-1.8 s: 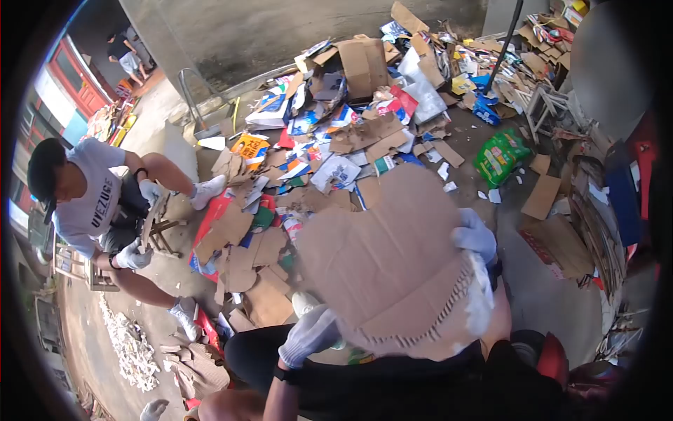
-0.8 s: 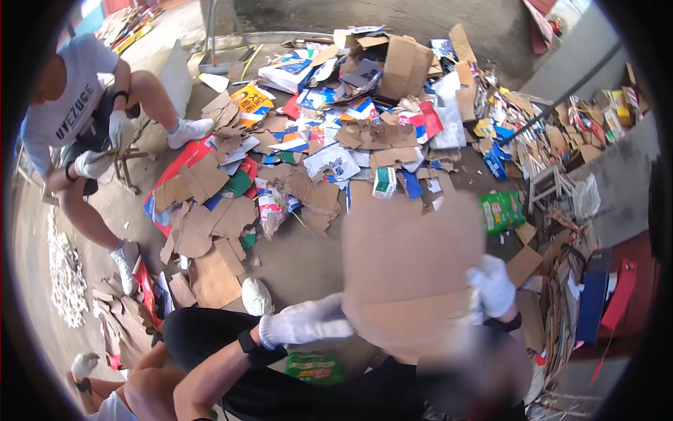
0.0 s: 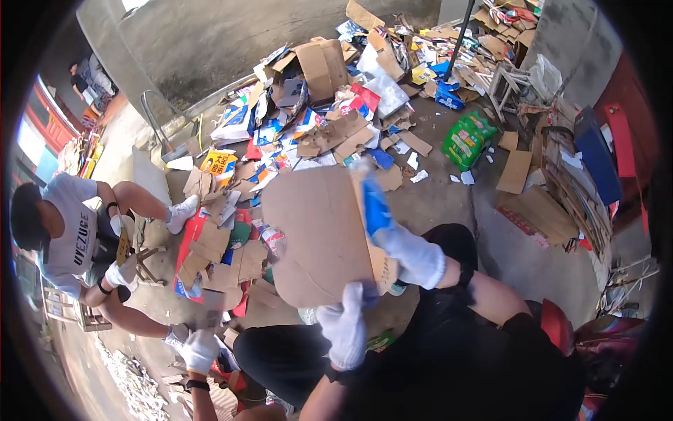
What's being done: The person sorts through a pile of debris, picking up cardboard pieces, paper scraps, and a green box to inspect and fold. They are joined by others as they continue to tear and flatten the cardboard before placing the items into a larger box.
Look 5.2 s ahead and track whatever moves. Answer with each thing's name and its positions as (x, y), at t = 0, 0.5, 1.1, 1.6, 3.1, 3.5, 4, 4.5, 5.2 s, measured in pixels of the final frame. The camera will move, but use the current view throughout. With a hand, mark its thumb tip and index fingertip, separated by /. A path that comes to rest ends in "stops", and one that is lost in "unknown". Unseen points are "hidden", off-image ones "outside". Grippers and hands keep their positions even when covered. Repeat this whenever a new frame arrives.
brown cardboard piece with blue-printed back: (324, 237) (326, 246) (358, 276) (484, 261) (430, 237) (428, 231) (430, 232) (433, 228) (442, 215)
bunch of white-and-blue printed cardboard sheets: (316, 162) (316, 162) (316, 162) (316, 162) (316, 162) (316, 162) (335, 165) (312, 183) (276, 181)
left hand: (352, 282)/(356, 281) (360, 295)/(366, 299) (331, 292)/(338, 271) (349, 317)/(338, 301) (309, 218)/(313, 221) (301, 174)/(285, 167) (325, 162)/(323, 161) (299, 187)/(299, 181) (248, 191)/(252, 186)
right hand: (387, 219)/(355, 212) (364, 254)/(346, 244) (381, 272)/(378, 265) (495, 258)/(491, 255) (421, 241)/(426, 243) (407, 220)/(406, 224) (414, 217)/(412, 222) (378, 176)/(386, 180) (344, 157)/(330, 164)

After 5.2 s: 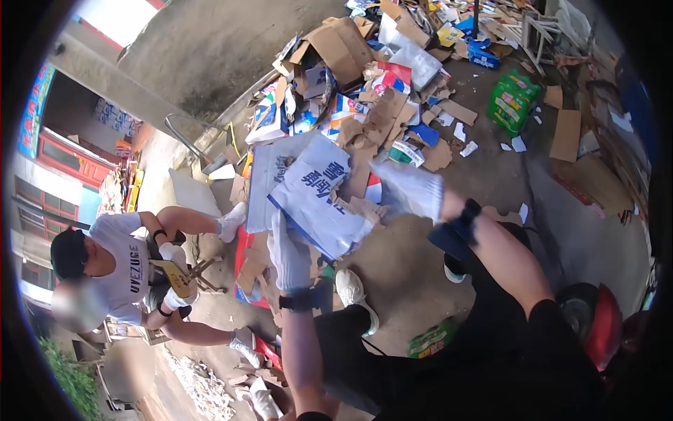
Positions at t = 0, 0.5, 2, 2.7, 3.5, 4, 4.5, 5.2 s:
bunch of white-and-blue printed cardboard sheets: (310, 195) (286, 196) (330, 168) (316, 182) (313, 210) (325, 223) (331, 217) (333, 211)
left hand: (281, 213)/(286, 205) (272, 226)/(266, 229) (306, 231)/(303, 222) (336, 228)/(317, 202) (277, 237)/(278, 224) (290, 239)/(281, 221) (298, 238)/(291, 222) (293, 239)/(288, 224)
right hand: (377, 163)/(364, 170) (366, 193)/(364, 201) (356, 160)/(354, 160) (336, 213)/(327, 197) (346, 218)/(348, 205) (350, 187)/(342, 183) (363, 190)/(355, 174) (365, 197)/(359, 185)

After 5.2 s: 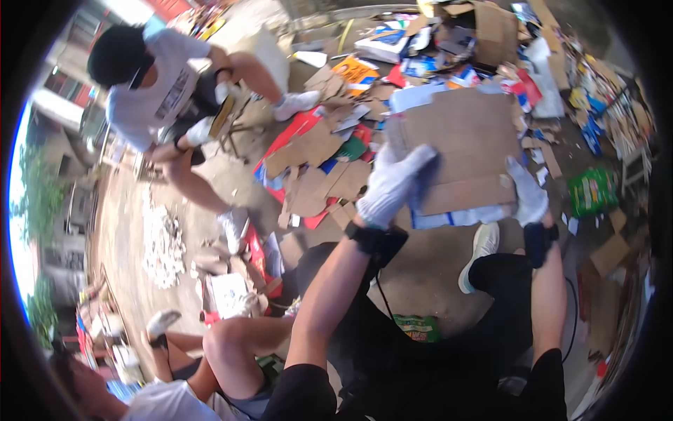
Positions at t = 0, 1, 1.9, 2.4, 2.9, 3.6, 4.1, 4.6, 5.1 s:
bunch of white-and-blue printed cardboard sheets: (454, 154) (451, 151) (451, 156) (464, 140) (448, 149) (439, 239) (442, 194) (454, 209) (458, 184)
left hand: (429, 150)/(422, 133) (424, 169)/(423, 148) (400, 169)/(398, 159) (452, 169)/(423, 160) (410, 165)/(411, 164) (427, 267)/(432, 265) (431, 200)/(420, 182) (440, 234)/(430, 187) (448, 207)/(427, 169)
right hand: (503, 165)/(494, 151) (491, 172)/(479, 161) (480, 197)/(463, 183) (472, 187)/(475, 161) (478, 199)/(463, 176) (458, 251)/(463, 215) (444, 232)/(446, 209) (454, 260)/(453, 213) (443, 225)/(447, 202)

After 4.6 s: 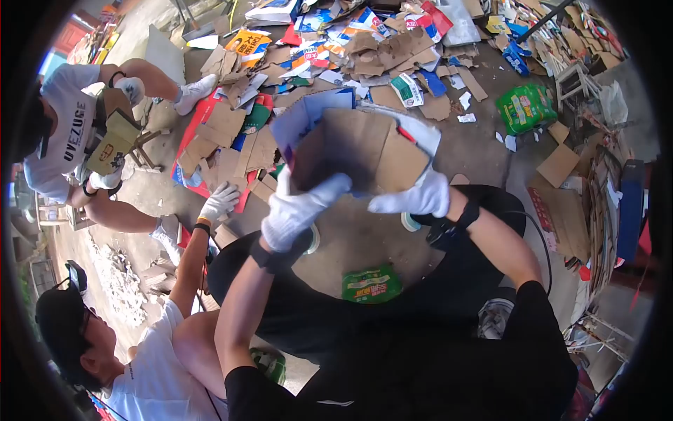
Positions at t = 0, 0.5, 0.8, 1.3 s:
bunch of white-and-blue printed cardboard sheets: (355, 149) (358, 122) (360, 122) (357, 136)
left hand: (347, 181)/(324, 133) (352, 149)/(320, 116) (343, 137)/(337, 129) (327, 139)/(327, 124)
right hand: (371, 206)/(357, 154) (349, 170)/(351, 145) (398, 157)/(379, 135) (402, 135)/(389, 120)

